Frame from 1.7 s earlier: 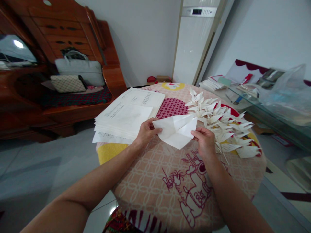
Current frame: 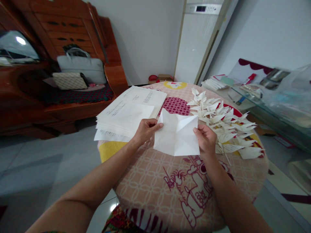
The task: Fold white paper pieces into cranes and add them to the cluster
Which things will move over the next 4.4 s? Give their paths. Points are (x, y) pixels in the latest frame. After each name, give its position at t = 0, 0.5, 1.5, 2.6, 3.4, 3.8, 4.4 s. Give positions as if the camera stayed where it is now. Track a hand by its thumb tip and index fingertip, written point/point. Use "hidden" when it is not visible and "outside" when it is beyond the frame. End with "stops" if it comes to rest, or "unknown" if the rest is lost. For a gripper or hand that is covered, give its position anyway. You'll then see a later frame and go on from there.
white square paper with printed text on one side: (176, 134) (176, 127) (179, 156) (188, 165) (178, 164) (178, 150) (176, 148)
left hand: (165, 125)/(155, 132) (162, 122)/(155, 129) (161, 141)/(162, 122) (169, 166)/(185, 152) (157, 168)/(174, 163) (162, 154)/(160, 158) (156, 148)/(164, 136)
right hand: (193, 129)/(194, 130) (195, 129)/(195, 127) (206, 165)/(194, 155) (213, 173)/(202, 155) (201, 175)/(190, 166) (197, 160)/(192, 157) (195, 153)/(190, 148)

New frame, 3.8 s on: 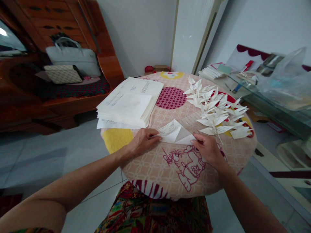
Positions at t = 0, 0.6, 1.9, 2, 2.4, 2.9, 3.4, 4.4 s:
left hand: (160, 138)/(158, 142) (155, 133)/(162, 122) (171, 142)/(179, 133) (171, 142)/(180, 133) (172, 142)/(181, 135) (172, 142)/(181, 135) (172, 142)/(181, 135) (150, 142)/(164, 131)
right hand: (192, 141)/(188, 139) (191, 136)/(187, 133) (191, 137)/(185, 135) (191, 138)/(186, 135) (198, 141)/(193, 139) (187, 142)/(185, 143) (183, 141)/(182, 140) (181, 142)/(178, 134)

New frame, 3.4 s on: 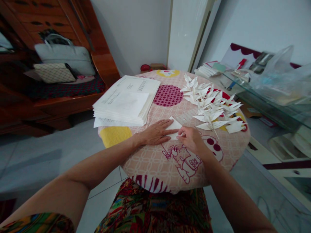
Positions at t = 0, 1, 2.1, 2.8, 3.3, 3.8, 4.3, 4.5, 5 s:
white square paper with printed text on one side: (174, 128) (169, 130) (179, 128) (178, 143) (177, 147) (180, 135) stops
left hand: (170, 139)/(179, 132) (148, 139)/(162, 128) (166, 129)/(169, 129) (153, 137)/(172, 133) (159, 149)/(170, 146) (164, 131)/(167, 121) (167, 141)/(182, 137) (170, 142)/(181, 138) (174, 146)/(183, 139)
right hand: (181, 137)/(180, 136) (178, 138)/(176, 131) (189, 125)/(191, 110) (201, 144)/(199, 143) (199, 153)/(193, 149) (195, 140)/(191, 131) (194, 141)/(189, 137) (194, 141)/(190, 137) (196, 143)/(192, 139)

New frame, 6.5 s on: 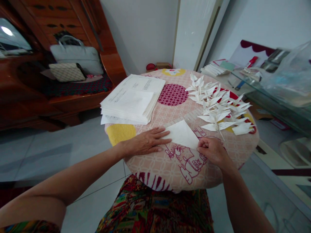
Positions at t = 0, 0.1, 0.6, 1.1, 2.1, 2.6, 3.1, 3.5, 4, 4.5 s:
white square paper with printed text on one side: (181, 135) (180, 134) (180, 134) (181, 134) (184, 132) (184, 126) (179, 137) (182, 141) (180, 139) (183, 131)
left hand: (161, 150)/(172, 142) (157, 149)/(167, 141) (146, 144)/(153, 137) (167, 136)/(171, 121) (169, 133)/(172, 129) (167, 122)/(167, 121) (164, 128)/(161, 117) (177, 144)/(185, 135) (165, 162)/(178, 141) (166, 129)/(165, 133)
right hand: (199, 149)/(200, 150) (199, 149)/(200, 150) (202, 150)/(200, 150) (197, 138)/(196, 130) (199, 133)/(199, 132) (205, 128)/(207, 127) (200, 137)/(199, 129) (198, 139)/(194, 137) (202, 149)/(194, 141) (197, 140)/(195, 137)

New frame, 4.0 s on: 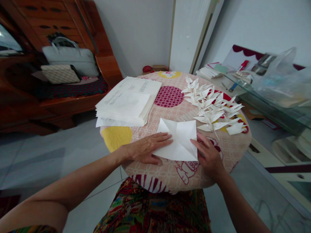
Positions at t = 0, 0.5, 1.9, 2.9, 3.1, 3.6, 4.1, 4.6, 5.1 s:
white square paper with printed text on one side: (177, 140) (179, 132) (176, 134) (178, 135) (179, 134) (177, 132) stops
left hand: (162, 164)/(174, 142) (163, 130)/(162, 134) (158, 131)/(164, 126) (167, 139)/(177, 136) (169, 140)/(177, 136) (169, 140)/(177, 136) (170, 139)/(177, 136) (172, 141)/(177, 131) (158, 138)/(169, 129)
right hand: (198, 150)/(190, 141) (193, 140)/(191, 138) (192, 137)/(190, 133) (193, 136)/(192, 133) (196, 135)/(192, 134) (181, 141)/(179, 142) (195, 143)/(193, 144) (184, 142)/(179, 141) (185, 142)/(179, 140)

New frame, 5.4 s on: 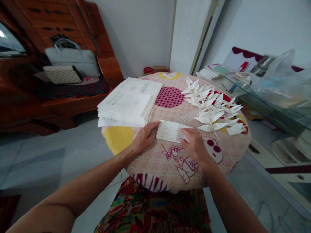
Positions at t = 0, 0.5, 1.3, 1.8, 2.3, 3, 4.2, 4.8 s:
white square paper with printed text on one side: (174, 132) (172, 133) (178, 120) (174, 142) (176, 134) stops
left hand: (153, 135)/(161, 124) (151, 136)/(154, 116) (168, 119)/(165, 120) (155, 145)/(164, 144) (162, 134)/(161, 129) (159, 132)/(164, 130) (160, 138)/(171, 134) (167, 139)/(173, 133)
right hand: (181, 138)/(178, 131) (177, 127)/(175, 121) (195, 122)/(195, 116) (195, 147)/(190, 147) (192, 141)/(190, 135) stops

